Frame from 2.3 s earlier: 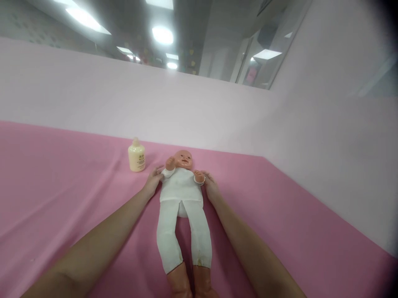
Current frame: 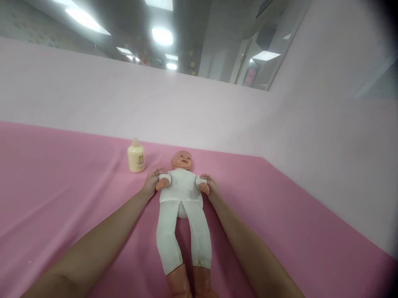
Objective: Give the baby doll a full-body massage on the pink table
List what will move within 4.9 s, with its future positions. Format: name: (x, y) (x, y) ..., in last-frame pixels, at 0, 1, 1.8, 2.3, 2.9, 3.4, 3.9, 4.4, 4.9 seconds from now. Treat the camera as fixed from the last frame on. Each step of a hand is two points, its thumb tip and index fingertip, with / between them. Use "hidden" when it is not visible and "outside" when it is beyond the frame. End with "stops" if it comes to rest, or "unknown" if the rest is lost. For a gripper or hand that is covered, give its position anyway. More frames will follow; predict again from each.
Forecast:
left hand: (164, 174)/(164, 169) (165, 174)/(163, 168) (164, 178)/(162, 174) (164, 178)/(165, 171) (164, 174)/(165, 167) (167, 176)/(165, 168) (168, 175)/(162, 162) (167, 174)/(152, 160) (165, 178)/(163, 174)
right hand: (201, 175)/(201, 175) (201, 178)/(201, 171) (201, 180)/(202, 177) (200, 178)/(201, 174) (200, 178)/(201, 170) (199, 178)/(200, 171) (201, 178)/(203, 168) (201, 179)/(205, 168) unknown

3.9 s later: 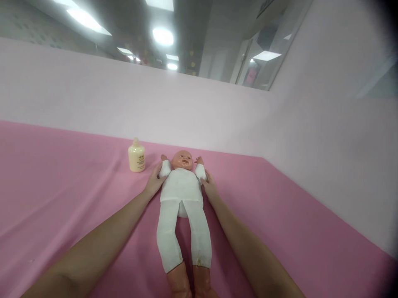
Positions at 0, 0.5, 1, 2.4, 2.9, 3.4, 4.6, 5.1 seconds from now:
left hand: (168, 175)/(163, 162) (167, 174)/(153, 160) (165, 178)/(163, 174) (164, 174)/(161, 165) (164, 176)/(164, 173) (163, 174)/(161, 164) (165, 175)/(166, 176) (164, 176)/(166, 170)

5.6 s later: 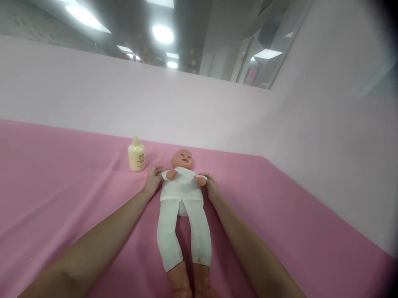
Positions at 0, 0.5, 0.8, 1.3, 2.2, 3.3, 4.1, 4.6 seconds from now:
left hand: (163, 176)/(163, 168) (164, 171)/(162, 162) (163, 171)/(165, 164) (163, 172)/(163, 166) (164, 175)/(163, 173) (164, 173)/(165, 167) (165, 174)/(160, 162) (163, 167)/(165, 165)
right hand: (201, 178)/(201, 176) (201, 176)/(203, 167) (202, 176)/(200, 170) (202, 176)/(200, 181) (201, 177)/(205, 181) (203, 177)/(198, 175) (202, 179)/(203, 168) (201, 179)/(205, 179)

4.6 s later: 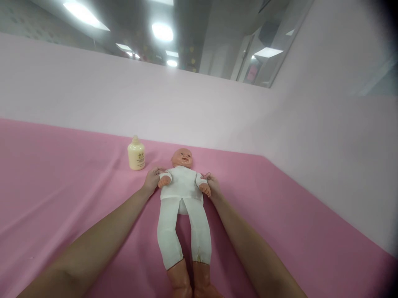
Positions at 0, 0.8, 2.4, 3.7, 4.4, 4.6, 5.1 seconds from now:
left hand: (164, 166)/(165, 164) (164, 171)/(162, 163) (165, 174)/(165, 170) (164, 172)/(164, 177) (165, 172)/(164, 176) (164, 172)/(162, 178) (164, 172)/(165, 173)
right hand: (201, 177)/(205, 178) (204, 176)/(203, 168) (203, 177)/(205, 177) (202, 175)/(201, 168) stops

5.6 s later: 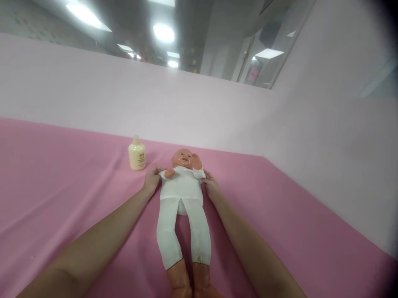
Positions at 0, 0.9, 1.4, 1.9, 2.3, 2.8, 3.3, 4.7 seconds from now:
right hand: (201, 178)/(200, 171) (201, 178)/(199, 172) (202, 174)/(207, 166) (201, 175)/(201, 168) (201, 177)/(203, 167) (202, 178)/(203, 174) (203, 177)/(204, 171) (202, 176)/(203, 168)

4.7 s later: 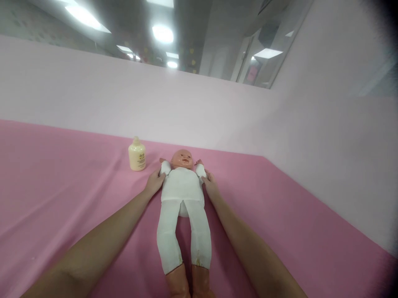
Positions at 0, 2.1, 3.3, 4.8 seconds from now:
left hand: (166, 174)/(167, 171) (164, 174)/(162, 168) (164, 174)/(162, 170) (165, 173)/(159, 164)
right hand: (202, 177)/(203, 169) (202, 178)/(199, 178) (202, 178)/(202, 175) (201, 178)/(203, 169)

